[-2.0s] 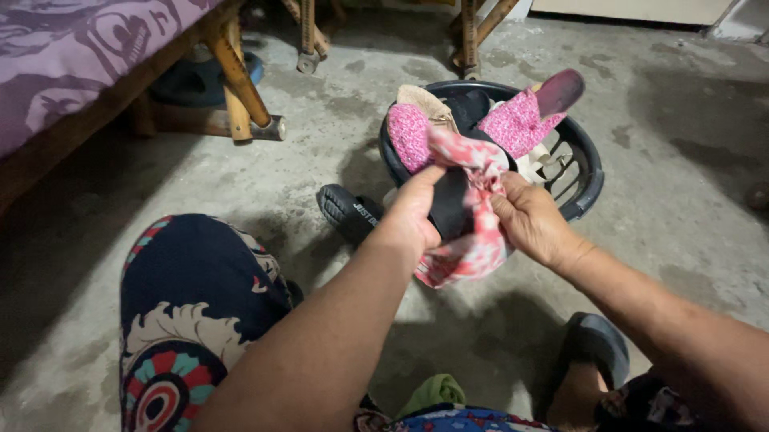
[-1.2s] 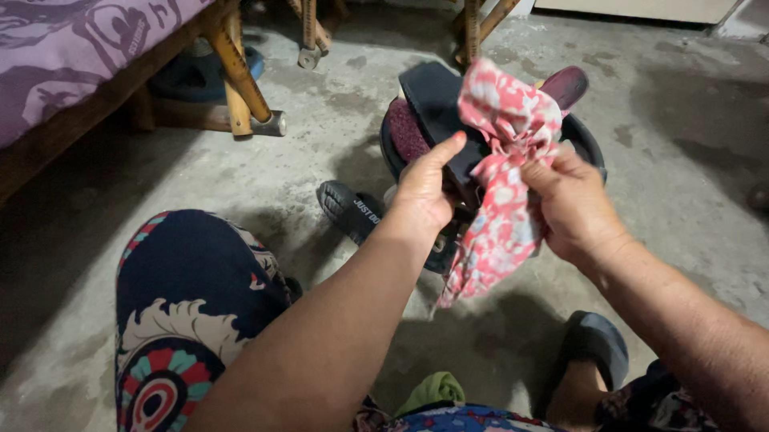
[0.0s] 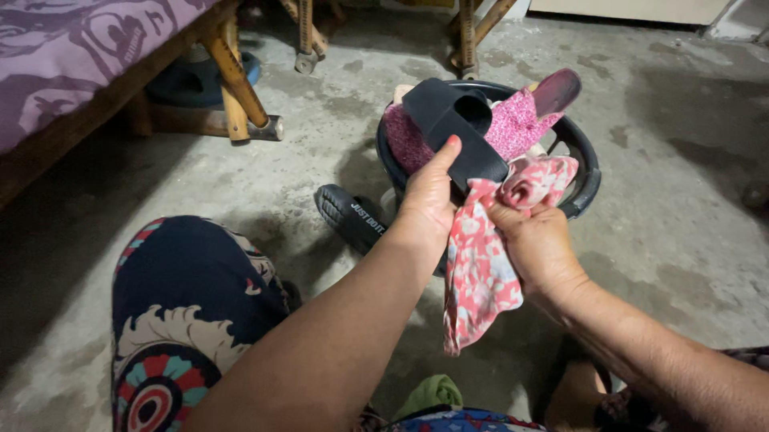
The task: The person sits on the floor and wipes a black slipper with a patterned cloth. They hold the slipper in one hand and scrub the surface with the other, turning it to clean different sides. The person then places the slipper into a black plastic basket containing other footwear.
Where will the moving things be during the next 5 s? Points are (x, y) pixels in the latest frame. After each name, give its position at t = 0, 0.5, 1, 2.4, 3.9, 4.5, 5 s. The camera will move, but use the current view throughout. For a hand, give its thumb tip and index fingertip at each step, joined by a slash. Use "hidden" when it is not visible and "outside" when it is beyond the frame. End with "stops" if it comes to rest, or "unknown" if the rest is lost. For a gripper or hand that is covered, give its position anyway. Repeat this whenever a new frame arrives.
black slide slipper: (463, 144) (463, 147) (470, 205) (496, 153) (450, 230) (446, 211) (462, 226)
pink and white patterned cloth: (483, 240) (478, 242) (523, 214) (484, 239) (484, 187) (500, 182) (518, 220)
left hand: (456, 137)/(470, 142) (468, 167)/(446, 148) (473, 177)/(480, 174) (474, 242)/(475, 217) (476, 226)/(446, 177) (451, 224)/(453, 193) (456, 210)/(462, 193)
right hand: (488, 203)/(484, 204) (459, 217)/(461, 206) (508, 177)/(513, 165) (447, 211)/(438, 190) (476, 136)/(480, 127) (511, 126)/(510, 127) (529, 166)/(518, 165)

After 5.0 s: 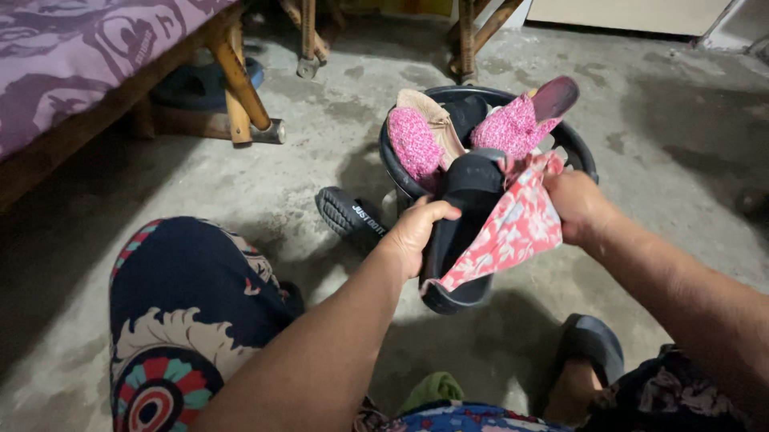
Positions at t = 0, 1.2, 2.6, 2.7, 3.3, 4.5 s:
black slide slipper: (463, 228) (451, 230) (468, 250) (467, 251) (466, 249) (455, 222)
pink and white patterned cloth: (517, 222) (495, 219) (509, 184) (511, 185) (502, 194) (503, 229)
left hand: (456, 212)/(462, 195) (455, 204)/(443, 180) (475, 205)/(455, 179) (471, 202)/(451, 171) (460, 214)/(457, 169) (449, 189)/(443, 171)
right hand: (527, 169)/(516, 168) (512, 169)/(520, 169) (525, 135)/(531, 134) (526, 138)/(533, 137) (505, 127)/(513, 140) (521, 149)/(523, 157)

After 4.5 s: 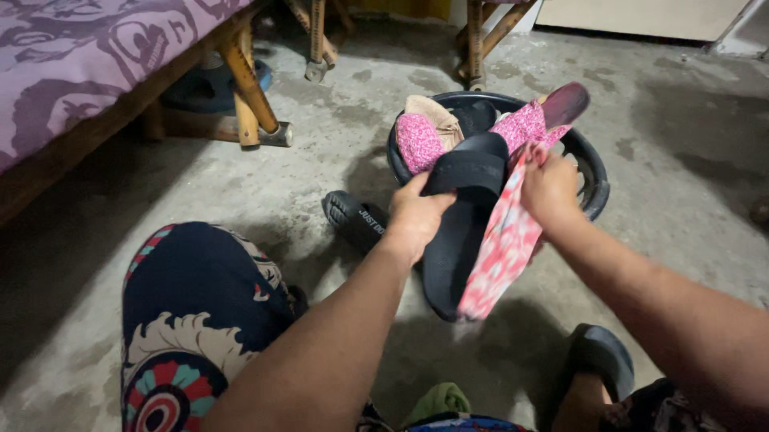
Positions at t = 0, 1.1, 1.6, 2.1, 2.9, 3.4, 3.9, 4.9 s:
black slide slipper: (461, 226) (440, 239) (461, 224) (457, 234) (450, 192) (443, 193) (446, 203) (462, 220)
pink and white patterned cloth: (509, 234) (457, 215) (481, 210) (483, 236) (476, 284) (481, 253) (490, 265) (493, 251)
left hand: (456, 193)/(451, 174) (438, 175)/(434, 157) (430, 188)/(427, 157) (440, 186)/(436, 164) (422, 180)/(406, 162) (449, 175)/(443, 169) (456, 183)/(476, 191) (478, 184)/(467, 175)
right hand: (530, 154)/(531, 161) (455, 187)/(464, 177) (474, 164)/(490, 156) (481, 181)/(490, 180) (459, 244)/(472, 236) (465, 200)/(458, 189) (463, 208)/(478, 191) (480, 195)/(479, 189)

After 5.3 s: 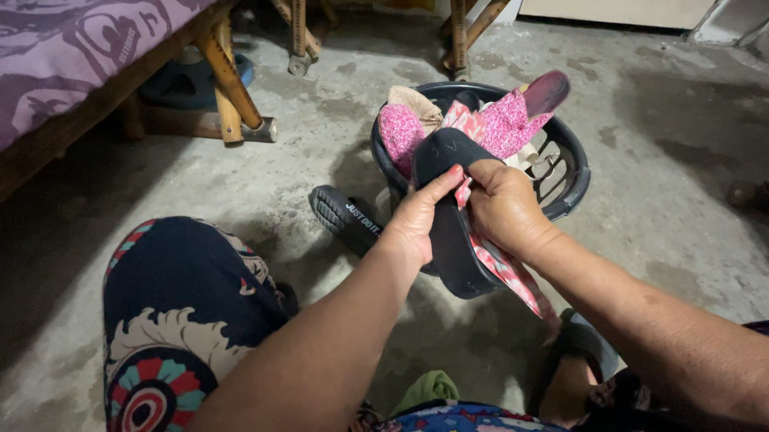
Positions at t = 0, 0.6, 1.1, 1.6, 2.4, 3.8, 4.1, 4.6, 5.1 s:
black slide slipper: (449, 214) (447, 214) (447, 200) (447, 185) (466, 172) (408, 155) (420, 161) (428, 181) (460, 188)
pink and white patterned cloth: (485, 246) (478, 232) (485, 232) (496, 233) (509, 258) (450, 211) (454, 233) (498, 250) (532, 250)
left hand: (457, 171)/(463, 167) (448, 155)/(465, 171) (437, 139)/(433, 140) (424, 133)/(460, 154) (412, 134)/(459, 141) (431, 145)/(463, 162) (410, 140)/(421, 156) (400, 143)/(382, 163) (444, 141)/(414, 153)
right hand: (479, 193)/(455, 174) (479, 208)/(460, 177) (482, 201)/(460, 169) (496, 211)/(482, 181) (505, 171)/(494, 158) (443, 255)/(441, 222) (464, 241)/(463, 209) (508, 204)/(504, 194) (526, 197)/(504, 199)

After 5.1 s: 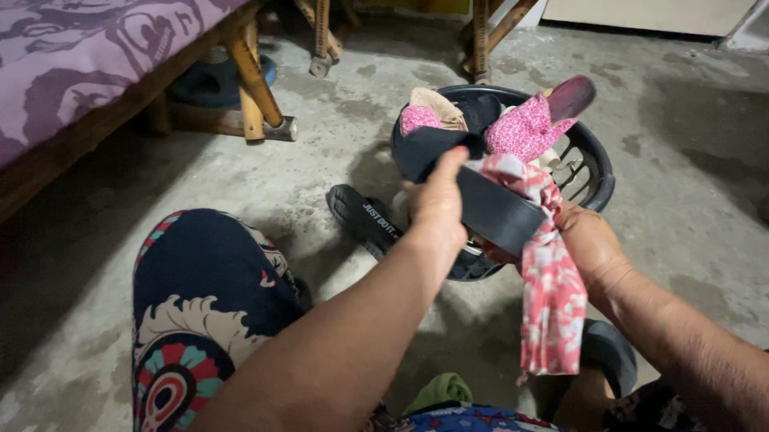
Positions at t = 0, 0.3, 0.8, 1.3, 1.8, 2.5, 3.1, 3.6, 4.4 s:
black slide slipper: (476, 194) (509, 221) (525, 239) (516, 263) (500, 242) (459, 216) (444, 198) (445, 186) (486, 218)
pink and white patterned cloth: (548, 258) (584, 276) (607, 244) (581, 228) (575, 201) (517, 223) (488, 245) (497, 237) (544, 213)
left hand: (462, 147)/(431, 158) (516, 168)/(513, 172) (535, 214)/(536, 213) (537, 253)/(538, 224) (500, 234)/(508, 190) (453, 186)/(460, 183) (433, 171)/(439, 171) (431, 162)/(431, 160) (472, 186)/(471, 181)
right hand: (542, 205)/(520, 207) (541, 234)/(522, 221) (579, 190)/(575, 214) (561, 177)/(552, 169) (566, 148)/(547, 153) (519, 190)/(505, 196) (501, 202)/(490, 199) (501, 198)/(486, 192) (540, 186)/(533, 177)

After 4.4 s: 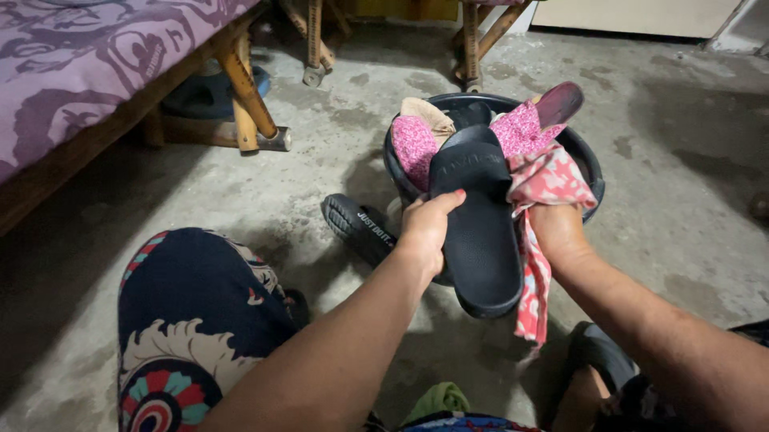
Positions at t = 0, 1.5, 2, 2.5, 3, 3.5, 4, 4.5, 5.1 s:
black slide slipper: (477, 222) (445, 190) (437, 167) (496, 221) (458, 200) (479, 239) (446, 216) (445, 226) (481, 235)
pink and white patterned cloth: (536, 216) (497, 237) (507, 238) (550, 199) (513, 232) (547, 205) (493, 235) (485, 231) (531, 173)
left hand: (462, 191)/(461, 186) (429, 163)/(425, 162) (411, 147)/(404, 147) (475, 189)/(473, 183) (443, 173)/(434, 168) (476, 208)/(472, 199) (436, 189)/(433, 186) (449, 196)/(417, 172) (479, 221)/(464, 149)
right hand: (531, 189)/(524, 180) (503, 200)/(496, 185) (507, 199)/(489, 193) (547, 176)/(540, 177) (507, 191)/(497, 170) (558, 169)/(544, 169) (503, 199)/(495, 193) (498, 192)/(492, 182) (540, 138)/(536, 121)

